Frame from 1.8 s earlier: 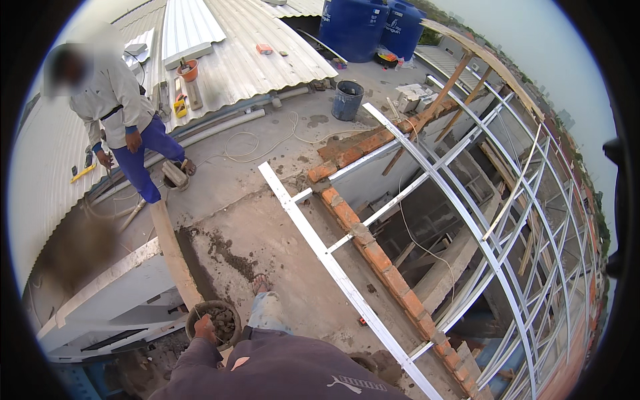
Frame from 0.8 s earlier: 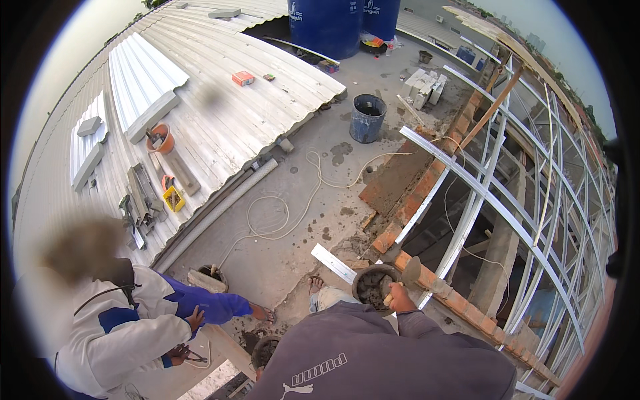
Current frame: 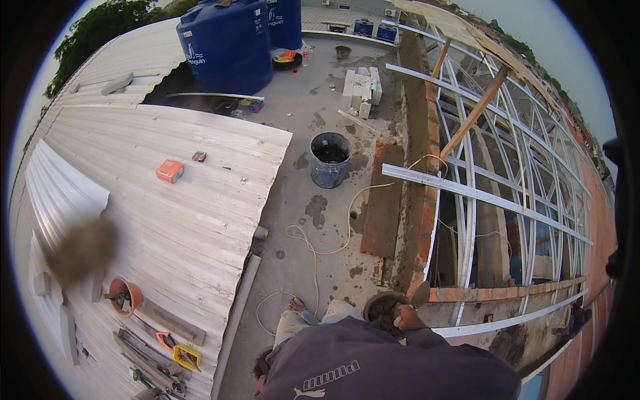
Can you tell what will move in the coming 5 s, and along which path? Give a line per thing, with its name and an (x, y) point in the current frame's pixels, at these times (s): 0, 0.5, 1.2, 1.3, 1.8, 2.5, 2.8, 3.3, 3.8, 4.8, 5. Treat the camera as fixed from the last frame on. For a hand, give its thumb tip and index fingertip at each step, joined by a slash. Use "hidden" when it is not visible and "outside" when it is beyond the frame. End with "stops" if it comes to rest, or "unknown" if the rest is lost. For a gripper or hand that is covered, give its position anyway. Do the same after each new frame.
small bucket of mortar: (262, 366) (218, 293) (243, 199) (243, 189) (237, 157) (269, 105) (296, 74) (344, 60) (358, 68) stops
small bucket of mortar: (387, 314) (367, 298) (363, 203) (363, 191) (351, 161) (361, 137) (360, 104) (356, 83) stops
trowel with wooden handle: (416, 301) (393, 290) (379, 179) (379, 167) (363, 137) (368, 120) (367, 87) (366, 72) (359, 70) (355, 76) (355, 76)
left hand: (252, 369)/(259, 369) (200, 299)/(211, 303) (221, 194)/(227, 204) (224, 184)/(228, 194) (231, 152)/(234, 161) (262, 99)/(263, 106) (293, 70)/(291, 75) (342, 58)/(342, 60) (345, 69)/(345, 70) (299, 79)/(302, 76) (300, 77)/(302, 73)
right hand: (397, 308)/(399, 307) (372, 306)/(375, 304) (367, 197)/(374, 202) (367, 184)/(375, 188) (353, 150)/(356, 155) (358, 128)/(364, 134) (359, 93)/(364, 99) (357, 76)/(358, 78) (352, 72)/(352, 76) (323, 165)/(323, 169) (325, 167)/(327, 172)

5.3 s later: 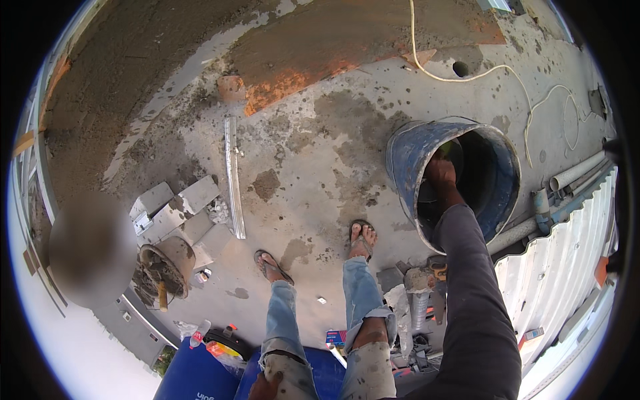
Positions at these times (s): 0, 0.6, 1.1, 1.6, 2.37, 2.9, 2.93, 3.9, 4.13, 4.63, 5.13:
lime green plastic water scoop: (443, 152) (452, 268) (155, 305) (121, 320) (115, 319) (171, 357) (169, 357) (140, 337) (136, 344) (293, 365) (408, 347)
left hand: (278, 374)/(260, 369) (288, 381)/(269, 372) (250, 393)/(261, 378) outside outside outside outside outside outside outside (203, 386)/(203, 380)
right hand: (431, 170)/(432, 165) (468, 274)/(472, 270) (172, 311)/(165, 298) (132, 329)/(125, 317) (124, 326)/(120, 316) (170, 357)/(171, 348) (170, 358)/(170, 348) (141, 341)/(140, 333) (143, 353)/(144, 347) (281, 367)/(299, 366) (310, 333)/(332, 322)

